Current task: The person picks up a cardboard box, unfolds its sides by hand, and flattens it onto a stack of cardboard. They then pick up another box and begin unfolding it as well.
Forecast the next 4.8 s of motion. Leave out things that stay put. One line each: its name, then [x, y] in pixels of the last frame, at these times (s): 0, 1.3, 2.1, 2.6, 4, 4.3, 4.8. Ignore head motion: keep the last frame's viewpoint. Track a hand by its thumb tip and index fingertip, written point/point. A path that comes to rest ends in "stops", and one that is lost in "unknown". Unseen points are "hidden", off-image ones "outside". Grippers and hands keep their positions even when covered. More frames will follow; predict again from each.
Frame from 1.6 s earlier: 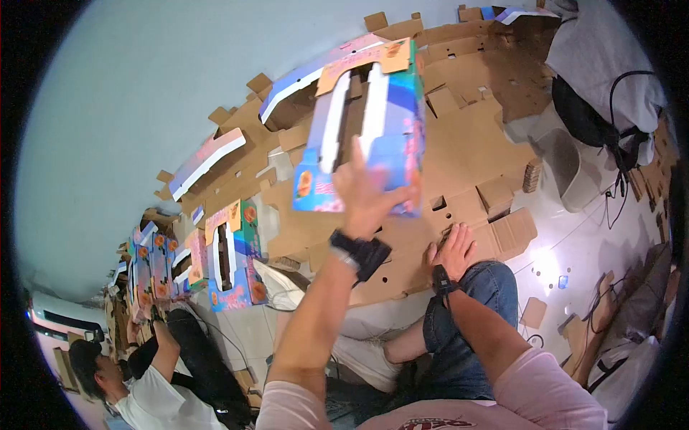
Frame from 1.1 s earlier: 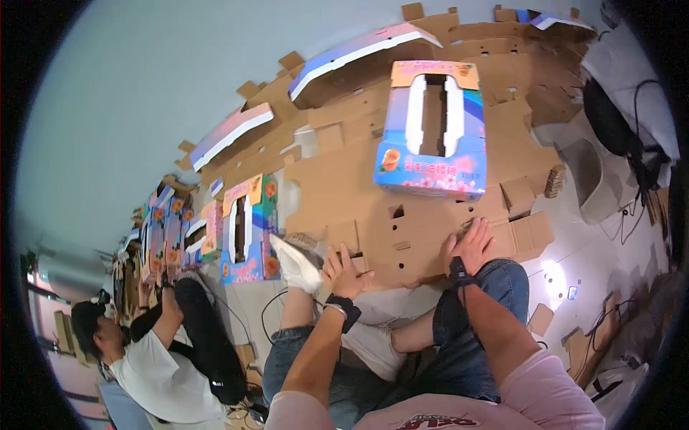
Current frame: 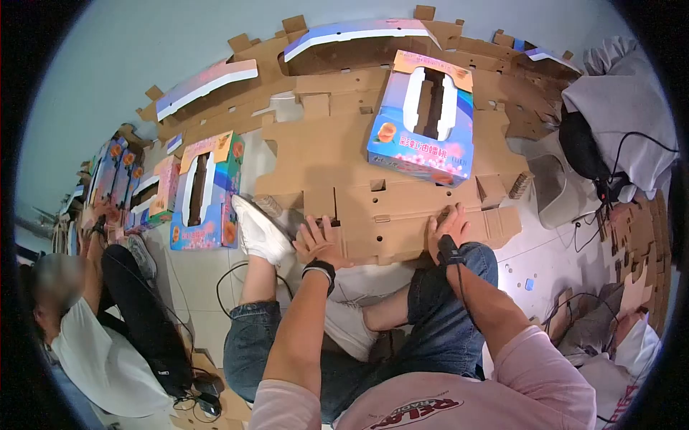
colorful peach-print cardboard box: [425, 116] [431, 112] [470, 156] [430, 201] [390, 215] stops
left hand: [352, 266]/[321, 217] [350, 266]/[321, 216] [360, 300]/[338, 259] [367, 315]/[359, 294] [337, 303]/[327, 282] [428, 296]/[431, 268] [450, 268]/[439, 252]
right hand: [434, 220]/[454, 205] [436, 159]/[430, 136] [492, 226]/[494, 192] [439, 297]/[431, 252] [435, 291]/[431, 262] [433, 294]/[434, 259] [432, 298]/[434, 261]

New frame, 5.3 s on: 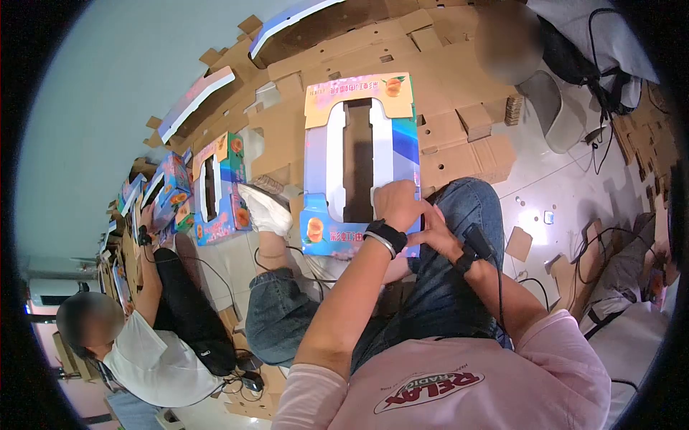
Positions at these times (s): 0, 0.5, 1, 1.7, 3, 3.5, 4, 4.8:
colorful peach-print cardboard box: [360, 163] [359, 168] [355, 170] [356, 165] [359, 162] [357, 171] [357, 175] [361, 179]
left hand: [419, 204]/[411, 198] [495, 244]/[492, 220] [445, 279]/[465, 270] [409, 203]/[399, 171] [411, 212]/[404, 183] [408, 222]/[400, 213] [418, 216]/[414, 204] [318, 244]/[329, 242]
right hand: [405, 243]/[409, 202] [414, 237]/[419, 198] [412, 204]/[406, 199] [412, 213]/[399, 203] [414, 198]/[394, 202] [415, 192]/[392, 200] [416, 190]/[391, 196] [428, 190]/[417, 192]

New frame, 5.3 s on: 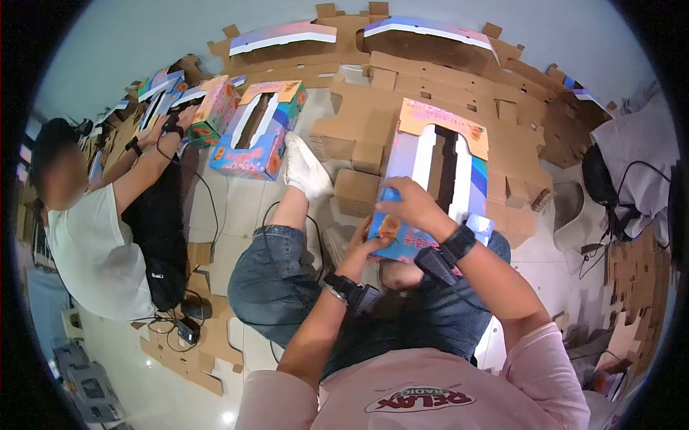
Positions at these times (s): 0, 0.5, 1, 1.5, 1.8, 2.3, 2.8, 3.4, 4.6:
colorful peach-print cardboard box: [437, 181] [427, 182] [425, 187] [427, 188] [428, 192] [428, 192] [439, 193] [423, 221] [465, 163]
left hand: [384, 239]/[374, 220] [379, 246]/[370, 231] [378, 253]/[370, 235] [376, 256]/[371, 237] [376, 256]/[370, 239] [367, 258]/[364, 242] [358, 216]/[357, 202] [346, 258]/[352, 249] [612, 324]/[564, 358]
right hand: [378, 207]/[384, 185] [365, 220]/[383, 201] [362, 222]/[363, 205] [428, 196]/[422, 203] [434, 207]/[420, 207] [480, 198]/[474, 198] [478, 219]/[468, 216] [542, 231]/[529, 227] [504, 245]/[496, 239]

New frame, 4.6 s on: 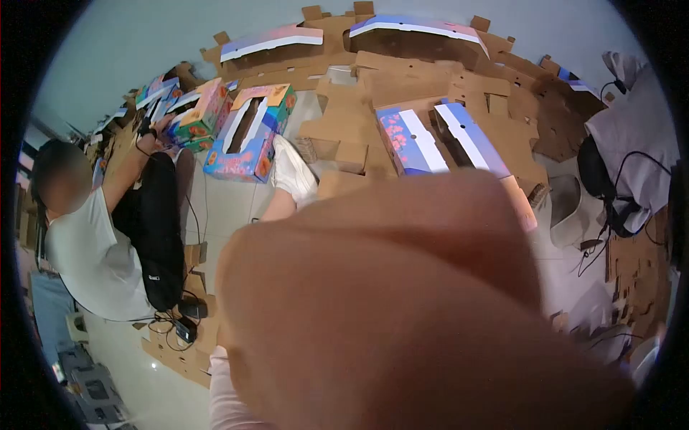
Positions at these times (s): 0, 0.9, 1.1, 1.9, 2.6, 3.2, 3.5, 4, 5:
colorful peach-print cardboard box: [452, 157] [442, 190] [441, 187] [435, 189] [428, 181] [424, 182] [421, 182] stops
left hand: [589, 320]/[504, 368] [432, 303]/[428, 293] [410, 280]/[409, 264] [447, 292]/[455, 265] [401, 256]/[397, 226] [465, 227]/[466, 201] [470, 228]/[463, 208] [465, 229]/[457, 223] [460, 241]/[455, 234]
right hand: [496, 240]/[489, 234] [482, 246]/[479, 239] [476, 248]/[474, 239] [446, 264]/[432, 263] [480, 240]/[469, 225] [454, 254]/[455, 225] [447, 260]/[452, 230] [435, 268]/[449, 230] [432, 271]/[447, 233]

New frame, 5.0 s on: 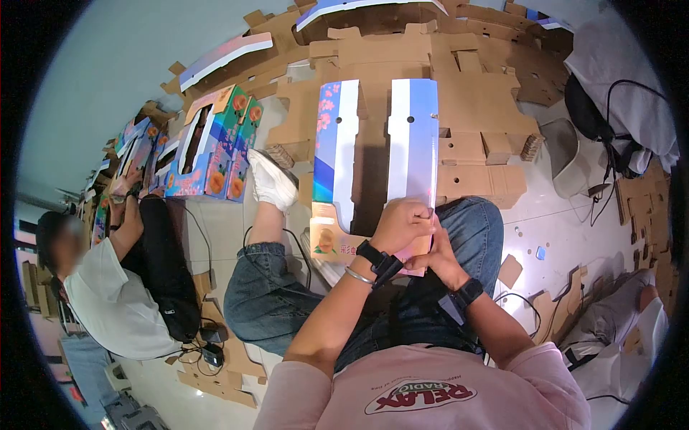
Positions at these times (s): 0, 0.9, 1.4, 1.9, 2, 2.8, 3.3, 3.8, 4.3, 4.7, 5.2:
colorful peach-print cardboard box: [374, 176] [370, 179] [366, 180] [352, 184] [357, 186] [370, 182] [361, 178] [362, 196] [359, 197] [371, 177] [371, 178]
left hand: [431, 228]/[425, 221] [327, 239]/[318, 224] [319, 248]/[314, 224] [337, 275]/[300, 223] [344, 278]/[307, 225] [359, 277]/[327, 222] [340, 274]/[304, 224] [323, 275]/[313, 250] [318, 265]/[317, 248] [344, 252]/[335, 236] [341, 251]/[338, 236]
right hand: [410, 262]/[421, 217] [413, 249]/[415, 221] [429, 223]/[443, 202] [373, 204]/[380, 200] [375, 212]/[384, 211] [379, 229]/[390, 221] [412, 211]/[413, 206] [420, 213]/[424, 204] [420, 220]/[430, 204] [424, 214]/[448, 189] [425, 214]/[442, 190]

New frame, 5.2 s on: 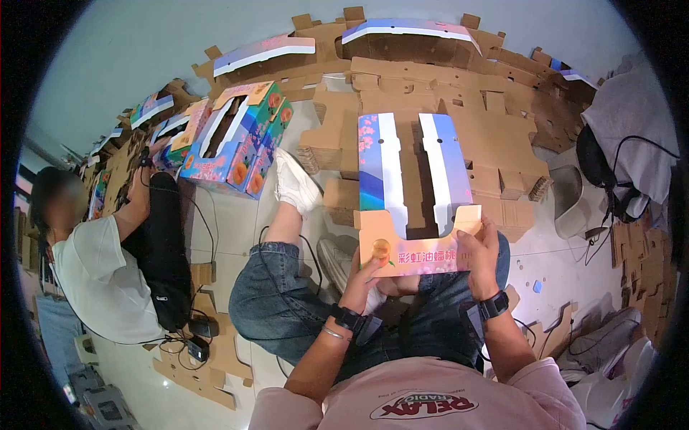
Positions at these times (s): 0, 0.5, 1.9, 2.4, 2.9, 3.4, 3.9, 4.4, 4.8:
colorful peach-print cardboard box: [415, 193] [418, 203] [431, 205] stops
left hand: [374, 259]/[367, 245] [358, 260]/[370, 250] [372, 258]/[373, 245] [369, 257]/[370, 247] [367, 256]/[369, 247] [366, 255]/[366, 244] [365, 254]/[365, 244] [368, 249]/[361, 237] [390, 269]/[351, 221]
right hand: [463, 232]/[476, 213] [499, 252]/[485, 256] [517, 235]/[498, 231] [529, 227]/[520, 218] [531, 230]/[519, 224] stops

